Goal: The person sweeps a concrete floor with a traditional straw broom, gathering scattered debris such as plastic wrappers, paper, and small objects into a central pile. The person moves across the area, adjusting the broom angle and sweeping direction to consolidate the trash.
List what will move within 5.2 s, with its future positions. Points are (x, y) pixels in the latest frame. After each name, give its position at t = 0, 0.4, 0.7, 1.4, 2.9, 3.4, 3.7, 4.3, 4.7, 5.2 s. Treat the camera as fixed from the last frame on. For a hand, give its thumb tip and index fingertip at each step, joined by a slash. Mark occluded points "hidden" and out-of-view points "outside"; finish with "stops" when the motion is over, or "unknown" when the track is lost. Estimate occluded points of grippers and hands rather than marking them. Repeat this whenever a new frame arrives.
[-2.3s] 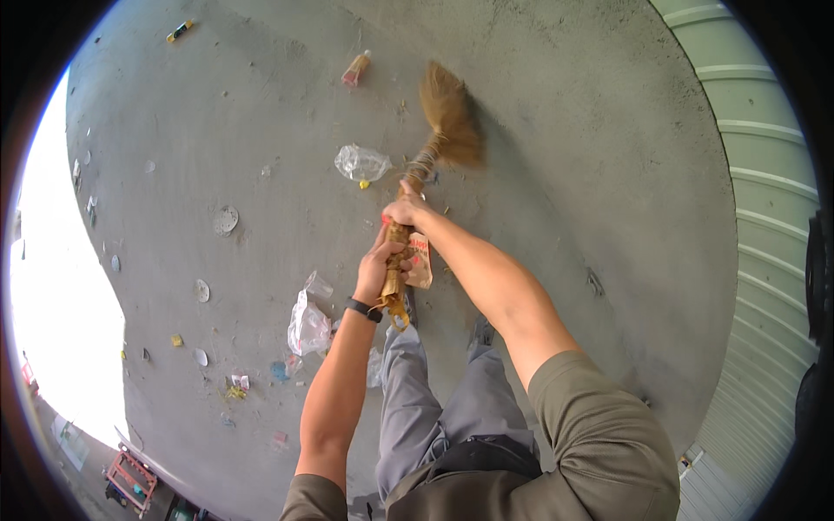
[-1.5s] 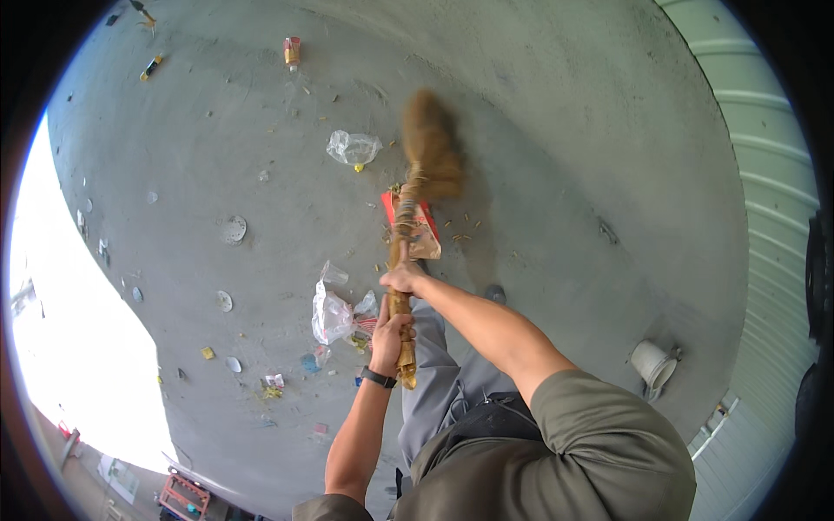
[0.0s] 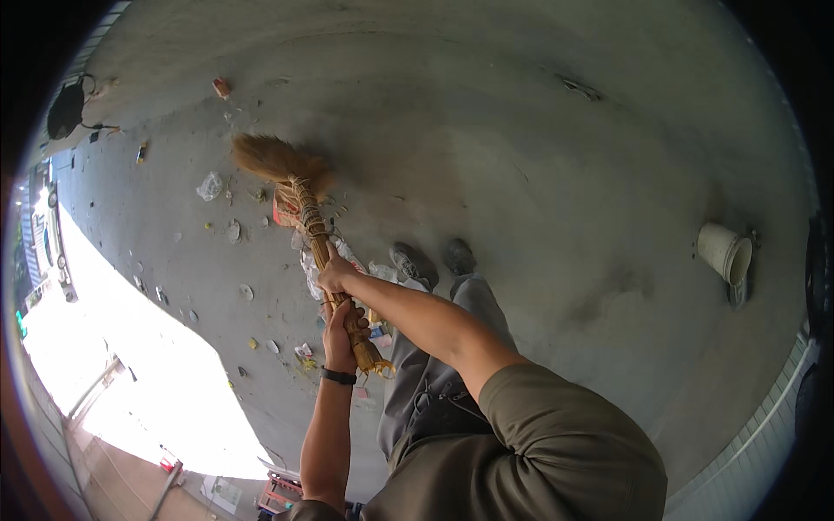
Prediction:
straw broom: (310, 221) (428, 179) (331, 197) (217, 178) (202, 212) (427, 228) (374, 174) (201, 145) (252, 145) (161, 171)
red and brown paper bag: (285, 208) (254, 227) (254, 227) (254, 227) (254, 227) (254, 227) (254, 227) (176, 232) (167, 228) (167, 228)
crumpled clear plastic bag: (210, 186) (206, 201) (206, 201) (206, 201) (206, 201) (206, 201) (206, 201) (155, 230) (163, 196) (163, 196)
small red and yellow bottle: (222, 87) (222, 87) (222, 87) (222, 87) (116, 177) (142, 188) stops
left hand: (346, 306)/(350, 300) (435, 278)/(432, 261) (319, 263)/(319, 249) (205, 224)/(211, 220) (210, 193)/(224, 177) (423, 215)/(424, 198) (354, 142)/(355, 135) (191, 113)/(218, 116) (253, 107)/(267, 108) (163, 138)/(175, 147)
right hand: (321, 287)/(337, 240) (429, 243)/(455, 204) (328, 247)/(352, 213) (223, 223)/(238, 204) (185, 159)/(198, 175) (365, 188)/(391, 200) (312, 129)/(326, 139) (166, 98)/(177, 108) (208, 96)/(223, 102) (148, 124)/(154, 130)

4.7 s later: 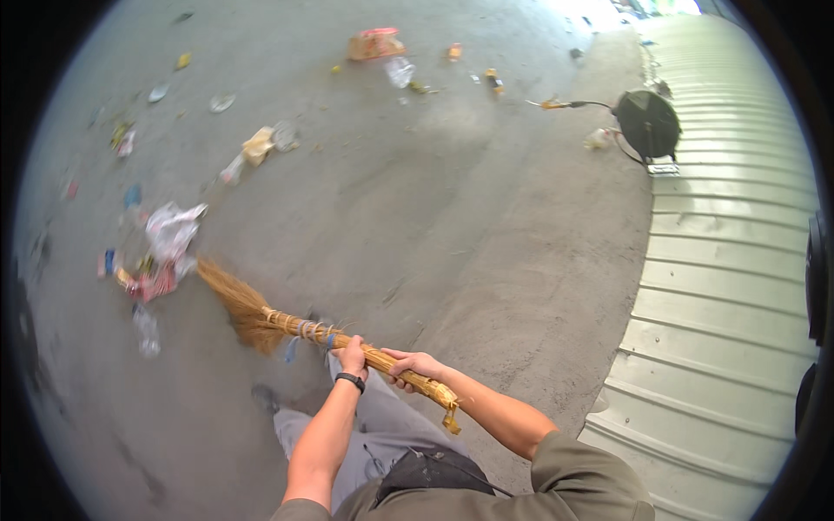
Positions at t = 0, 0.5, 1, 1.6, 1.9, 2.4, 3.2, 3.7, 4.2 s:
straw broom: (313, 331) (386, 213) (152, 408) (220, 244) (189, 268) (195, 336) (358, 157) (367, 206) (368, 135)
white plastic bag: (172, 231) (172, 231) (172, 231) (228, 144) (278, 88) (417, 65) stops
red and white striped wrapper: (155, 283) (155, 283) (155, 283) (231, 164) (278, 126) (432, 107) stops
clear plastic cup: (146, 331) (146, 331) (146, 331) (220, 245) (234, 139) (290, 95) hidden hidden hidden
left hand: (359, 336)/(348, 340) (422, 247)/(399, 235) (177, 392)/(179, 395) (270, 248)/(261, 258) (240, 273)/(231, 277) (233, 331)/(238, 334) (405, 189)/(380, 190) (411, 239)/(395, 244) (422, 171)/(382, 170)
right hand: (390, 373)/(379, 350) (442, 313)/(437, 271) (200, 422)/(193, 401) (235, 330)/(254, 290) (212, 354)/(230, 315) (232, 346)/(232, 330) (454, 205)/(441, 193) (446, 245)/(442, 235) (453, 206)/(441, 182)

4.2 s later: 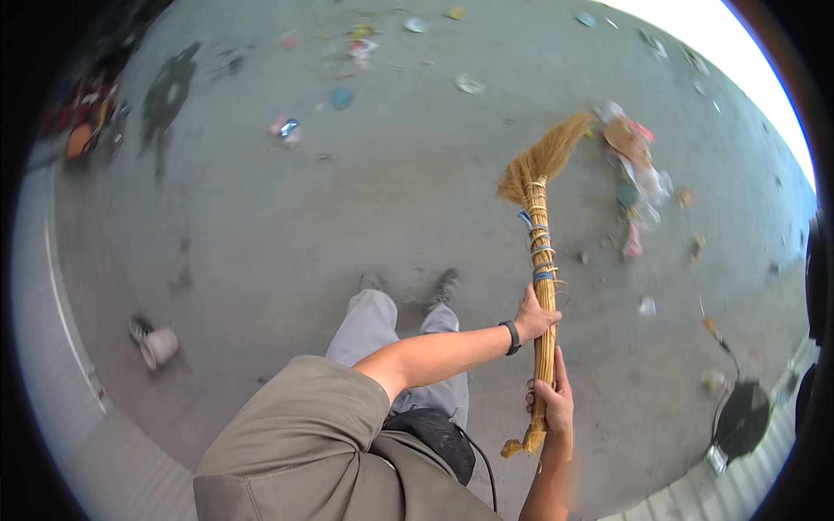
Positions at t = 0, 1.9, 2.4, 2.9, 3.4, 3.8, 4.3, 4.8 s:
straw broom: (542, 254) (422, 134) (547, 114) (256, 46) (371, 26) (266, 10) (349, 7) (268, 33)
small red and white packet: (361, 49) (361, 49) (361, 49) (361, 49) (396, 30) (434, 13) (610, 104) (610, 104)
pale blue sanding disc: (416, 25) (416, 25) (416, 25) (416, 25) (453, 7) outside (557, 52) (557, 52)
pink sanding square: (289, 42) (289, 42) (289, 42) (289, 42) (372, 12) outside (566, 78) (566, 78)
left hand: (556, 313)/(533, 280) (460, 177)/(440, 183) (568, 164)/(537, 150) (280, 55)/(269, 63) (398, 48)/(377, 57) (289, 17)/(279, 27) (370, 27)/(354, 31) (291, 50)/(283, 57)
right hand: (533, 384)/(552, 349) (462, 173)/(477, 173) (547, 169)/(567, 171) (270, 52)/(281, 50) (338, 35)/(371, 39) (269, 17)/(284, 16) (326, 16)/(344, 20) (270, 42)/(289, 44)

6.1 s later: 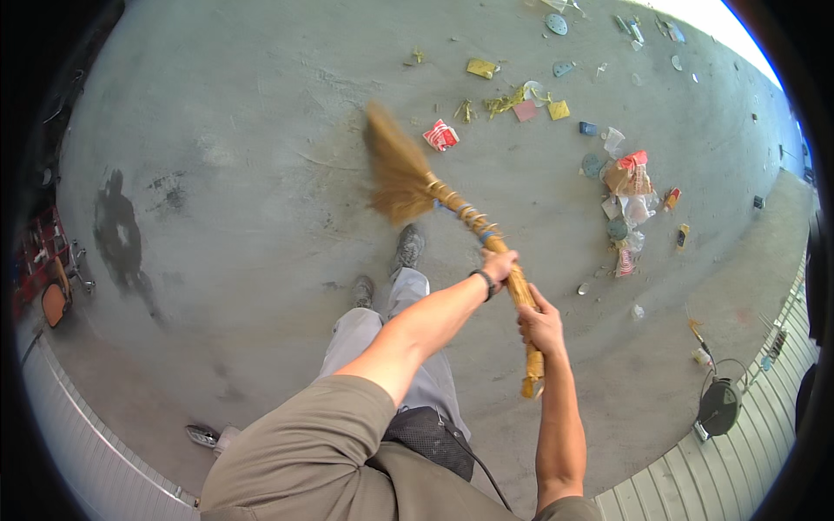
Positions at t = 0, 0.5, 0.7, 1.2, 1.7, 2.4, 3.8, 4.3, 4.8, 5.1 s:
straw broom: (463, 212) (484, 166) (341, 160) (511, 110) (534, 19) (531, 6) outside outside hidden outside
red and yellow carton: outside outside outside outside outside outside (657, 13) stops
left hand: (513, 254)/(500, 250) (527, 223)/(505, 208) (395, 183)/(384, 186) (545, 157)/(523, 156) (587, 74)/(548, 67) (570, 53)/(526, 46) outside outside outside outside
right hand: (518, 308)/(525, 285) (530, 309)/(540, 268) (422, 228)/(420, 204) (573, 173)/(572, 166) (640, 100)/(622, 87) (568, 20)/(577, 36) outside unknown

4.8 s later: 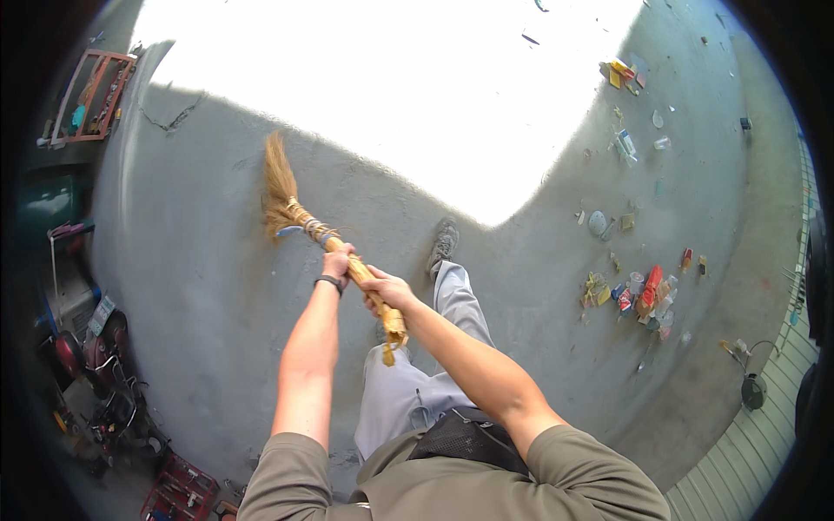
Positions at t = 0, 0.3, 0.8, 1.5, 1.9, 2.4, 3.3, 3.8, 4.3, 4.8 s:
straw broom: (319, 234) (520, 207) (420, 135) (559, 80) (393, 57) (569, 46) (612, 33) outside (618, 2) (551, 5)
bright blue perforated disc: hidden hidden (541, 5) (541, 5) (541, 5) (541, 5) (541, 5) (541, 5) (683, 46) hidden
left hand: (357, 246)/(355, 248) (552, 247)/(520, 244) (458, 168)/(437, 166) (585, 122)/(553, 117) (430, 86)/(422, 95) (587, 82)/(565, 82) (626, 63)/(606, 59) (537, 12)/(534, 15) (614, 17)/(609, 23) outside
right hand: (367, 285)/(369, 266) (566, 285)/(569, 271) (498, 198)/(489, 184) (598, 118)/(598, 117) (454, 73)/(453, 81) (603, 69)/(604, 74) (648, 55)/(644, 60) outside/(559, 1) outside/(612, 1) outside/(496, 4)

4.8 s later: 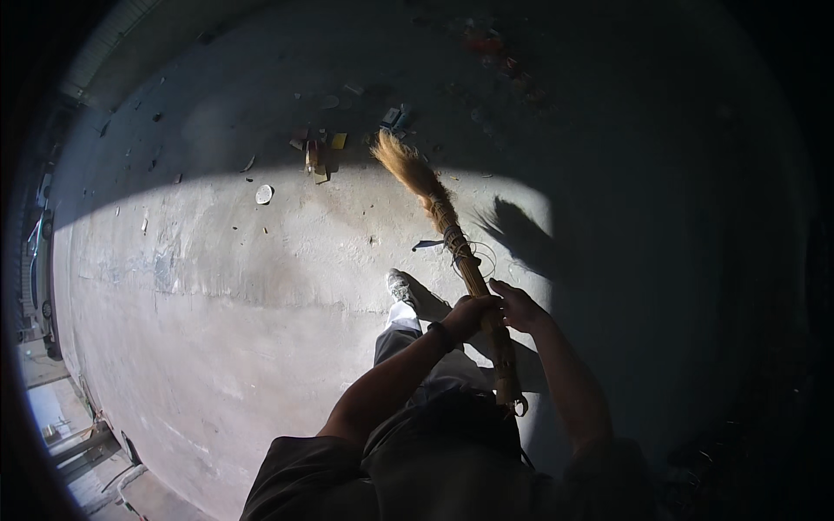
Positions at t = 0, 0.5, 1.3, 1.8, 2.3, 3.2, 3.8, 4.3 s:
straw broom: (457, 247) (565, 344) (367, 143) (523, 194) (398, 92) (568, 139) (413, 50) (501, 33)
left hand: (492, 301)/(496, 301) (554, 368)/(550, 377) (340, 178)/(336, 173) (496, 185)/(499, 189) (402, 97)/(394, 103) (567, 131)/(567, 137) (426, 56)/(419, 61) (523, 47)/(518, 54)
right hand: (490, 287)/(488, 288) (544, 343)/(545, 347) (337, 167)/(372, 151) (488, 204)/(491, 206) (371, 106)/(381, 108) (552, 154)/(553, 159) (395, 64)/(398, 70) (494, 52)/(511, 53)

